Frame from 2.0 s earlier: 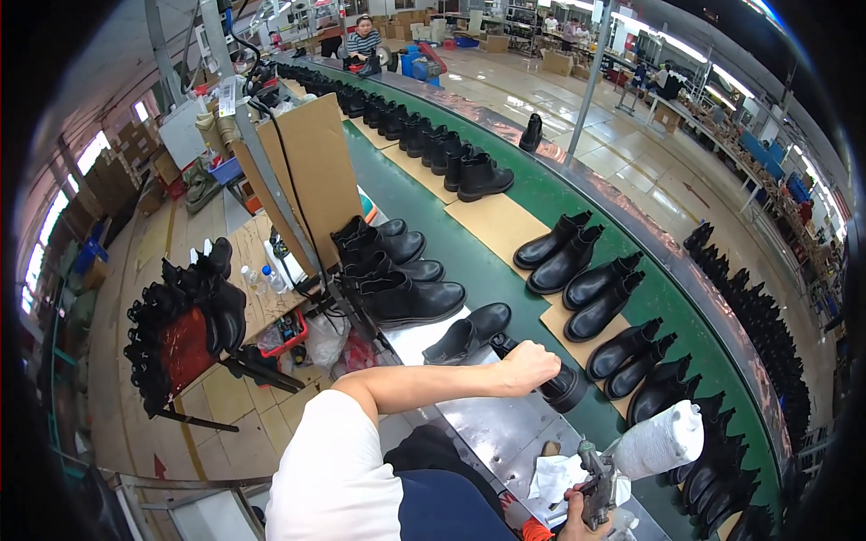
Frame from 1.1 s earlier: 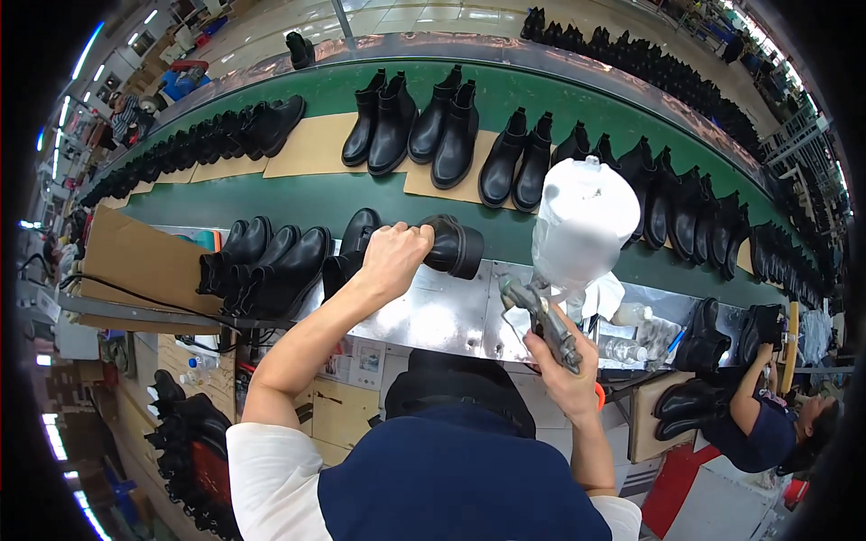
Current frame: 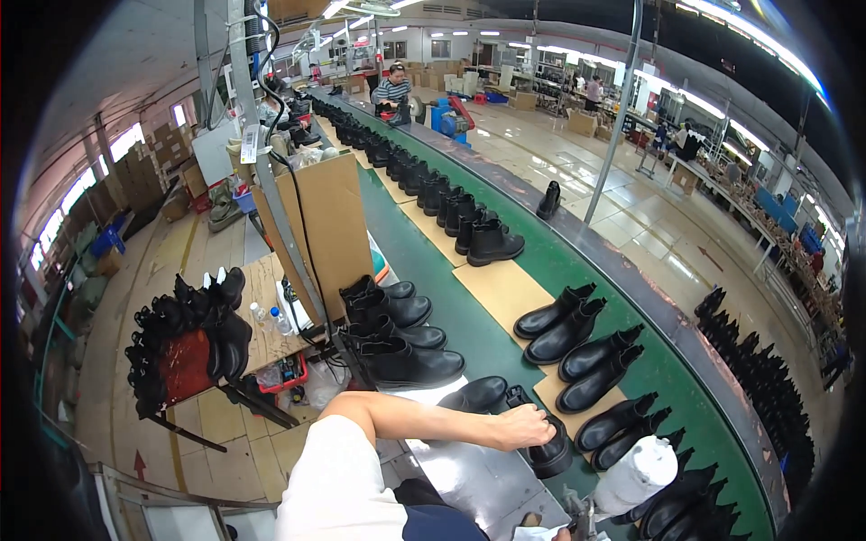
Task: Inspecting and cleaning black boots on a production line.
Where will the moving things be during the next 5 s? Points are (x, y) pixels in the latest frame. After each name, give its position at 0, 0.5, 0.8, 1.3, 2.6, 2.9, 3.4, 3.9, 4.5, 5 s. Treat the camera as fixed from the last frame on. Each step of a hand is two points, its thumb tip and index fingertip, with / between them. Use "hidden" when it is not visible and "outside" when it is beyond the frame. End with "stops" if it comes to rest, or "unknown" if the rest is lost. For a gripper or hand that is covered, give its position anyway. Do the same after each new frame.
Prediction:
spray gun with white cup: (620, 490) (637, 477) (630, 481) (623, 487) (622, 526) (619, 522) (614, 521) (602, 530) outside outside
black ankle boot: (541, 440) (558, 424) (556, 425) (563, 426) (567, 446) (578, 444) (569, 443) (545, 449) (520, 456) (531, 464)
left hand: (530, 437)/(537, 430) (545, 424)/(553, 416) (546, 428)/(558, 418) (545, 402)/(564, 402) (559, 429)/(589, 435) (561, 434)/(588, 445) (553, 430)/(579, 439) (541, 434)/(569, 436) (481, 461)/(503, 467) (476, 480)/(500, 472)
right hand: (557, 536)/(567, 530) (579, 528)/(587, 522) (577, 525)/(580, 525) (567, 522)/(589, 501) outside/(583, 540) outside/(578, 538) outside/(575, 531) outside outside outside

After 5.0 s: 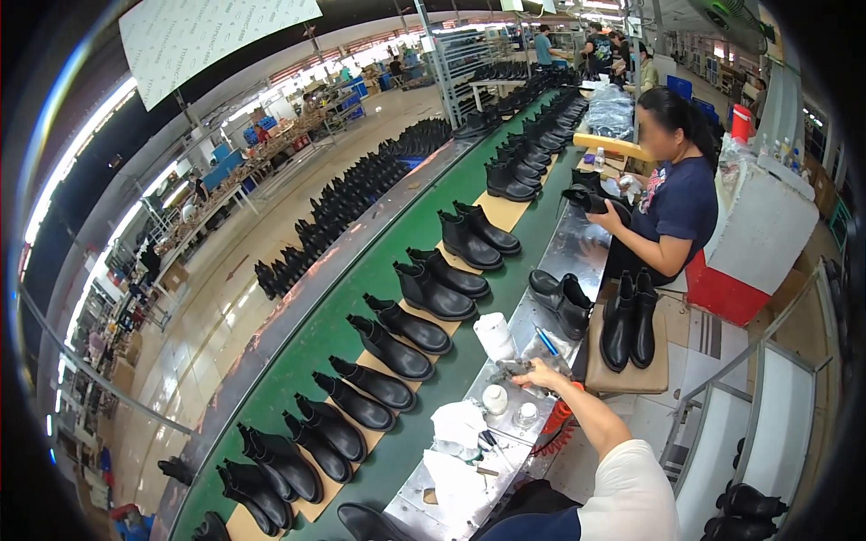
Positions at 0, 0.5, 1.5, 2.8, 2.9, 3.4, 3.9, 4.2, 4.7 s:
spray gun with white cup: (501, 349) (498, 349) (505, 341) (505, 341) (505, 341) (499, 350) (461, 389) (396, 435) (392, 443)
black ankle boot: (368, 525) (375, 533) (298, 516) outside outside (322, 504) (331, 465) (335, 460) (336, 458)
left hand: outside outside (275, 500)/(280, 500) outside outside (324, 521)/(328, 518) (342, 495)/(344, 490) stops
right hand: (511, 382)/(515, 377) (516, 366)/(516, 366) (380, 488)/(383, 492) (538, 399)/(558, 380) (561, 386)/(575, 372) (520, 386)/(521, 377) (497, 445)/(479, 422) (441, 471)/(428, 447) (448, 482)/(433, 459)

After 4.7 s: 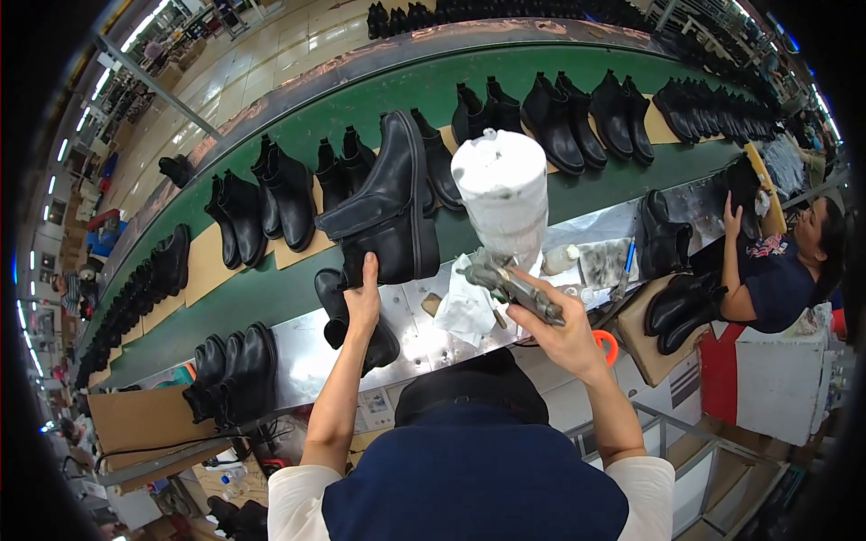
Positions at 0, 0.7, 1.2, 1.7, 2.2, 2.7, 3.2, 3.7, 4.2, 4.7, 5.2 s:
spray gun with white cup: (506, 230) (499, 218) (494, 196) (497, 201) (503, 207) (479, 209) (485, 239) (476, 242) (440, 247) (448, 218) (472, 212)
black ankle boot: (386, 206) (382, 210) (409, 219) (407, 221) (394, 215) (353, 205) (274, 339) (290, 346) stops
black ankle boot: (352, 319) (352, 319) (352, 319) (352, 319) (352, 319) (352, 319) (352, 319) (339, 317) (343, 279) (366, 257) (375, 255)
left hand: (369, 255)/(368, 246) (367, 239)/(365, 233) (370, 237)/(397, 237) (372, 247)/(399, 242) (368, 245)/(389, 241) (351, 260)/(345, 251) (282, 362)/(272, 367) (354, 334)/(339, 330) (347, 299)/(349, 289) (328, 266)/(359, 266) (335, 267)/(368, 261)
right hand: (513, 314)/(513, 276) (508, 311)/(507, 268) (498, 306)/(504, 258) (491, 306)/(496, 259) (493, 313)/(500, 266) (480, 302)/(483, 260) (490, 320)/(487, 286) (486, 319)/(481, 297) (469, 332)/(460, 294) (468, 327)/(463, 279) (478, 324)/(479, 273)

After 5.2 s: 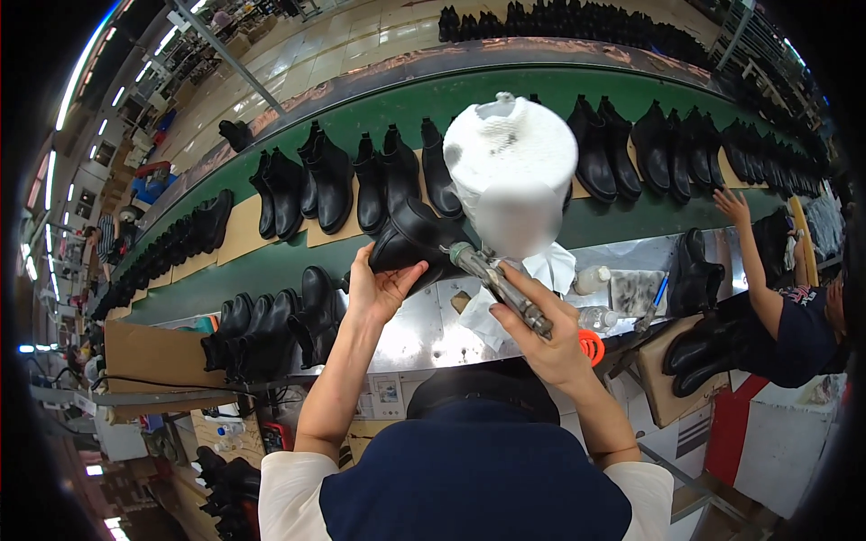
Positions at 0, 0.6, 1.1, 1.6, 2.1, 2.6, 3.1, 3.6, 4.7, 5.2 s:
spray gun with white cup: (507, 210) (663, 244) (640, 250) (630, 245) stops
black ankle boot: (318, 314) (318, 314) (318, 314) (318, 314) (330, 313) (323, 284) (278, 274) (189, 222) (206, 220) (206, 220)
black ankle boot: (413, 241) (376, 245) (363, 287) (363, 296) (360, 299) (353, 299) (244, 305) (214, 225) (221, 218) (221, 218)
pair of black ankle boots: (277, 193) (277, 193) (277, 193) (277, 193) (277, 193) (277, 193) (277, 193) (277, 193) (253, 199) (349, 294)
left hand: (373, 246)/(405, 246) (357, 273)/(364, 263) (332, 311)/(338, 297) (366, 374)/(358, 338) (327, 342)/(325, 322) (331, 315)/(334, 309) (269, 294)/(270, 285) (200, 237)/(198, 241) (247, 204)/(247, 201) (345, 321)/(346, 316)
right hand: (496, 316)/(505, 266) (642, 282)/(643, 280) (638, 275)/(640, 275) (410, 310)/(414, 291) (377, 312)/(386, 298) (423, 317)/(434, 310) (439, 314)/(444, 314) (435, 300)/(449, 334) (447, 296)/(453, 332) (389, 282)/(391, 269)

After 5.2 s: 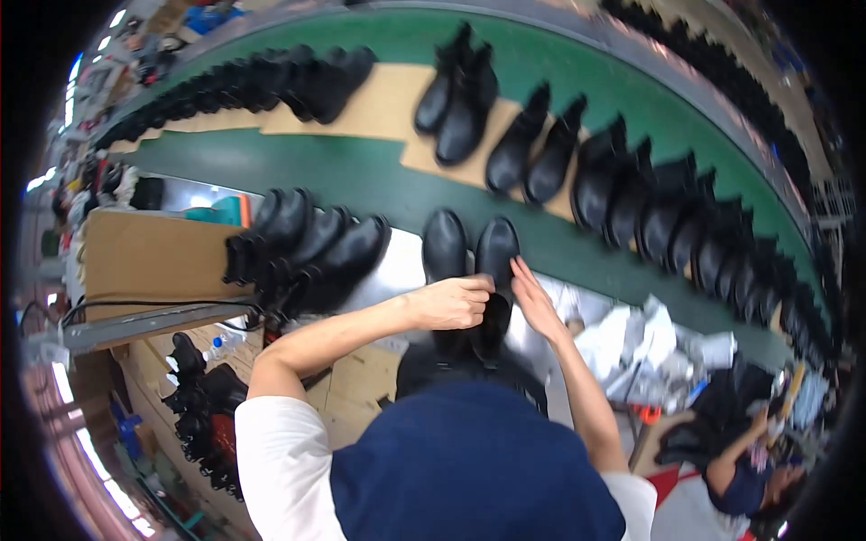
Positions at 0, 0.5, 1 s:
pair of black ankle boots: (470, 270) (484, 283) (502, 265)
left hand: (471, 318)/(474, 312) (405, 254)/(439, 269) (434, 243)/(463, 257)
right hand: (522, 282)/(522, 261) (538, 283)/(513, 291) (570, 279)/(531, 275)

